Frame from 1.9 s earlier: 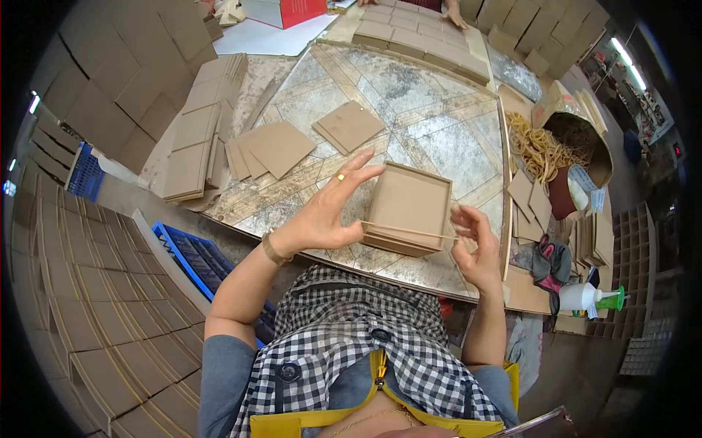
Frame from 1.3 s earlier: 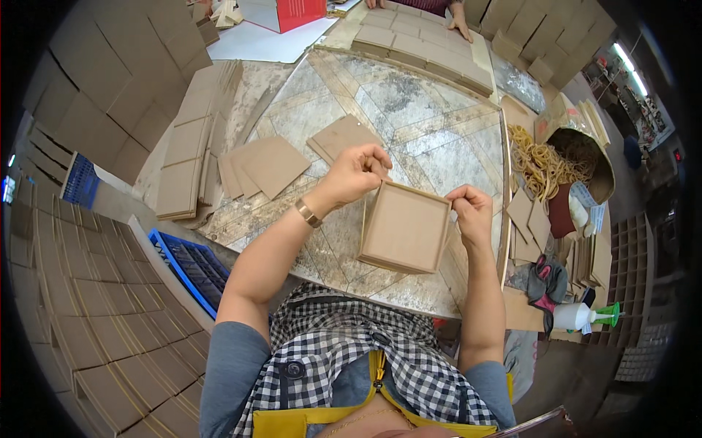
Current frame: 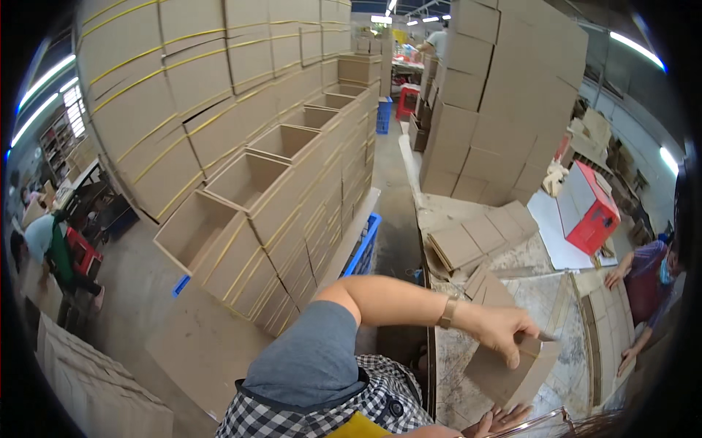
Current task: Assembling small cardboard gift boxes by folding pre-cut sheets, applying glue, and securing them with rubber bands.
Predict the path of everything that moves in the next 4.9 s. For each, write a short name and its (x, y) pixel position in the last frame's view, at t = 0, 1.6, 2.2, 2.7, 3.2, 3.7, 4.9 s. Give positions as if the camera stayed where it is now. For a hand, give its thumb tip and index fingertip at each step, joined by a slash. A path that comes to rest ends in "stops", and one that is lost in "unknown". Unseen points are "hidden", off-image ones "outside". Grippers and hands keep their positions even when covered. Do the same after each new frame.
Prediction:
small open cardboard box: (511, 370) (353, 68) (356, 68) (354, 70) (308, 84) (332, 93) (359, 81)
larger bunch of cardboard squares: (488, 290) (488, 290) (488, 290) (488, 290) (488, 290) (488, 290) (488, 310)
smaller bunch of cardboard squares: (528, 343) (528, 343) (528, 343) (528, 343) (528, 343) (528, 343) (513, 344)
left hand: (512, 371)/(526, 357) (363, 66)/(363, 64) (363, 64)/(363, 62) (360, 67)/(359, 65) (338, 62)/(336, 59) (345, 71)/(345, 54) (480, 309)/(490, 286)
right hand: (467, 409)/(507, 391) (432, 388)/(455, 367) (434, 389)/(456, 369) unknown

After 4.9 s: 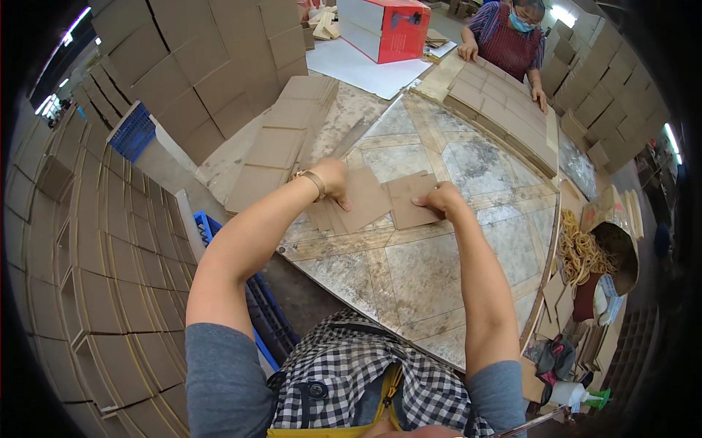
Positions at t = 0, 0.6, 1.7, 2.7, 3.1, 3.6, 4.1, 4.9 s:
larger bunch of cardboard squares: (355, 201) (417, 262) (421, 268) (429, 263) (478, 318) (470, 310) (498, 313) (505, 302)
smaller bunch of cardboard squares: (414, 200) (441, 228) (436, 241) (437, 252) (487, 315) (478, 303) (505, 308) hidden
left hand: (346, 211)/(335, 179) (401, 248)/(407, 239) (405, 258)/(418, 239) (412, 253)/(427, 233) (454, 308)/(497, 290) (470, 311)/(491, 272) (486, 320)/(504, 272) (497, 279)/(497, 261)
right hand: (413, 199)/(429, 194) (456, 219)/(453, 218) (451, 248)/(459, 239) (530, 336)/(520, 340) (495, 354)/(518, 337) (469, 318)/(497, 301) (486, 319)/(519, 305) (526, 321)/(536, 303)

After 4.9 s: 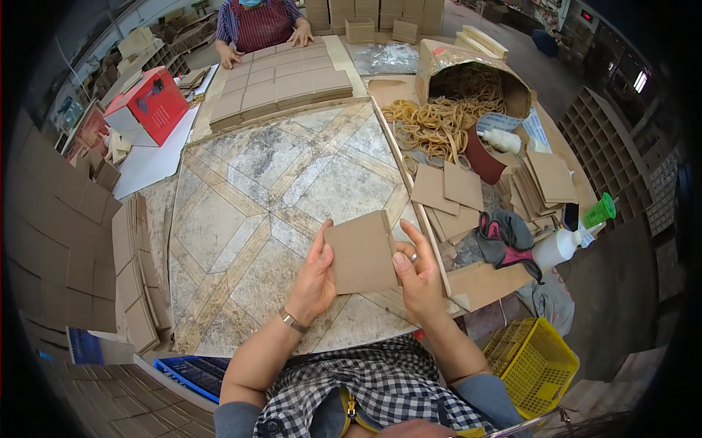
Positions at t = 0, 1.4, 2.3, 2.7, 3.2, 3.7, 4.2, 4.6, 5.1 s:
larger bunch of cardboard squares: (361, 254) (375, 284) (487, 242) (460, 233) (453, 232) (451, 239) (456, 257) (470, 258) (593, 267)
smaller bunch of cardboard squares: hidden (400, 232) (444, 187) (448, 185) (448, 185) (448, 185) (448, 185) (448, 185) hidden
left hand: (332, 244)/(332, 222) (346, 264)/(350, 239) (424, 174)/(419, 167) (441, 203)/(456, 204) (444, 213)/(442, 202) (426, 220)/(441, 219) (458, 267)/(449, 227) (477, 267)/(458, 208) (420, 185)/(425, 178)
right hand: (396, 255)/(401, 224) (427, 242)/(436, 220) (512, 244)/(514, 231) (480, 234)/(478, 222) (473, 239)/(468, 226) (477, 245)/(481, 226) (470, 266)/(470, 240) (457, 296)/(482, 244) (596, 282)/(599, 277)

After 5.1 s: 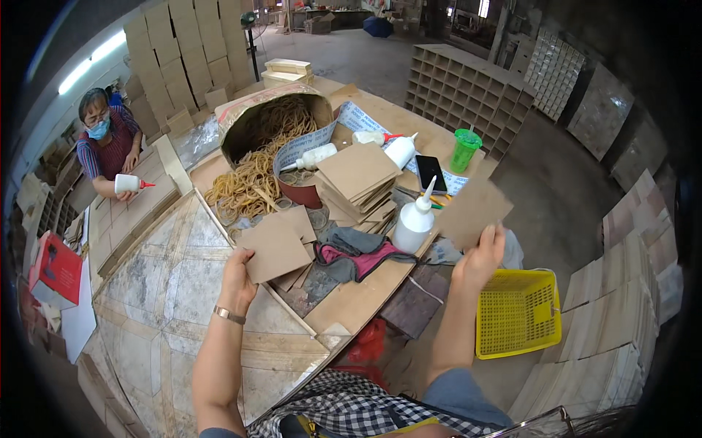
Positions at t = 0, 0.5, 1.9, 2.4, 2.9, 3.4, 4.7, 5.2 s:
larger bunch of cardboard squares: (474, 214) (421, 188) hidden hidden hidden hidden hidden hidden
long scored cardboard strip: (115, 418) (115, 418) (115, 418) (115, 418) (115, 418) (117, 412) (141, 374) (159, 315)
left hand: (250, 250)/(256, 240) (253, 259)/(239, 241) (291, 376)/(287, 353) (291, 377)/(286, 354) (224, 366)/(215, 350) (124, 413)/(106, 420) (135, 355)/(140, 369) (163, 363)/(139, 321)
right hand: (487, 226)/(489, 217) (420, 190)/(424, 191) (411, 151)/(412, 154) (415, 147)/(437, 135) (294, 285)/(300, 261) (294, 275)/(296, 265) (163, 378)/(154, 365) (216, 311)/(186, 272)

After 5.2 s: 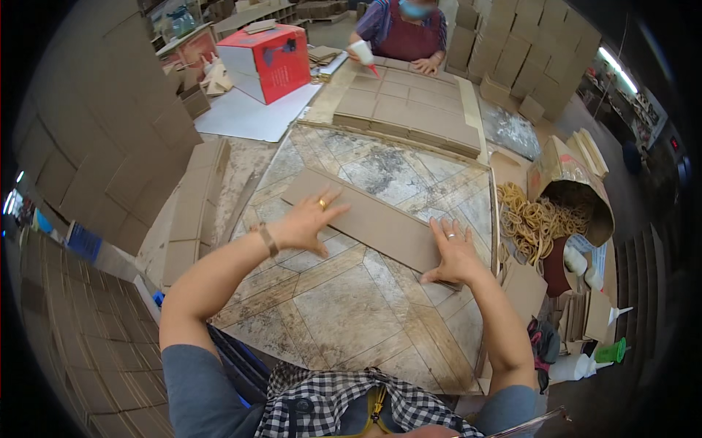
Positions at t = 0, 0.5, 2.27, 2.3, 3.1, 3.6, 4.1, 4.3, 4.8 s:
long scored cardboard strip: (373, 222) (398, 206) (407, 199) (403, 205) (375, 229) (367, 251) (367, 271) stops
long scored cardboard strip: hidden hidden (387, 171) (388, 174) (392, 193) (397, 203) (401, 197) (403, 204) (415, 198)
left hand: (323, 254)/(348, 205) (337, 209)/(371, 173) (354, 202)/(379, 170) (349, 210)/(376, 177) (364, 196)/(371, 174) (361, 207)/(381, 168) (365, 197)/(367, 165) (343, 151)/(334, 142) (345, 166)/(346, 152)
right hand: (426, 277)/(435, 222) (457, 247)/(448, 194) (468, 235)/(456, 188) (467, 243)/(455, 195) (453, 278)/(444, 230) (443, 309)/(436, 257) (436, 330)/(433, 281) (433, 332)/(433, 282) (428, 327)/(433, 274)

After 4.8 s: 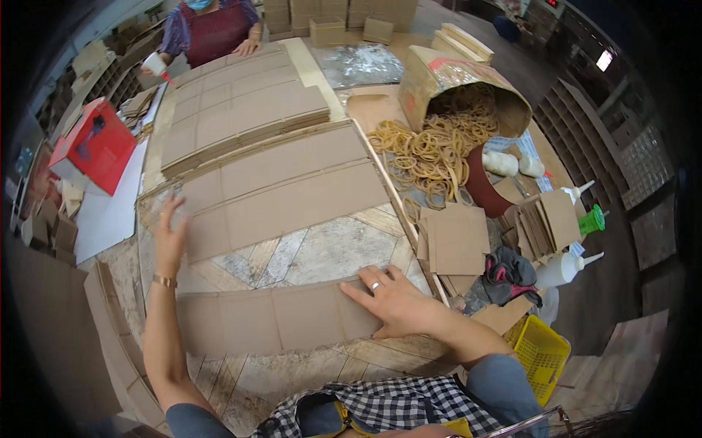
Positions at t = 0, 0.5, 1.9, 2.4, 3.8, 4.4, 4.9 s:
long scored cardboard strip: (283, 319) (297, 261) (320, 357) (328, 354) stops
white glue bottle with long nozzle: (558, 269) (558, 269) (558, 269) (558, 269) (552, 252) (553, 260) (312, 152)
left hand: (195, 222)/(190, 203) (267, 310)/(268, 254) (247, 357)/(234, 330) (199, 304)/(205, 290) (303, 392)/(295, 374) (308, 400)/(292, 387) (308, 404)/(299, 396)
right hand: (377, 332)/(344, 283) (387, 264)/(350, 217) (421, 356)/(405, 336) (453, 345)/(454, 337) (556, 274)/(547, 241) (567, 280)/(557, 248) (305, 159)/(317, 133)

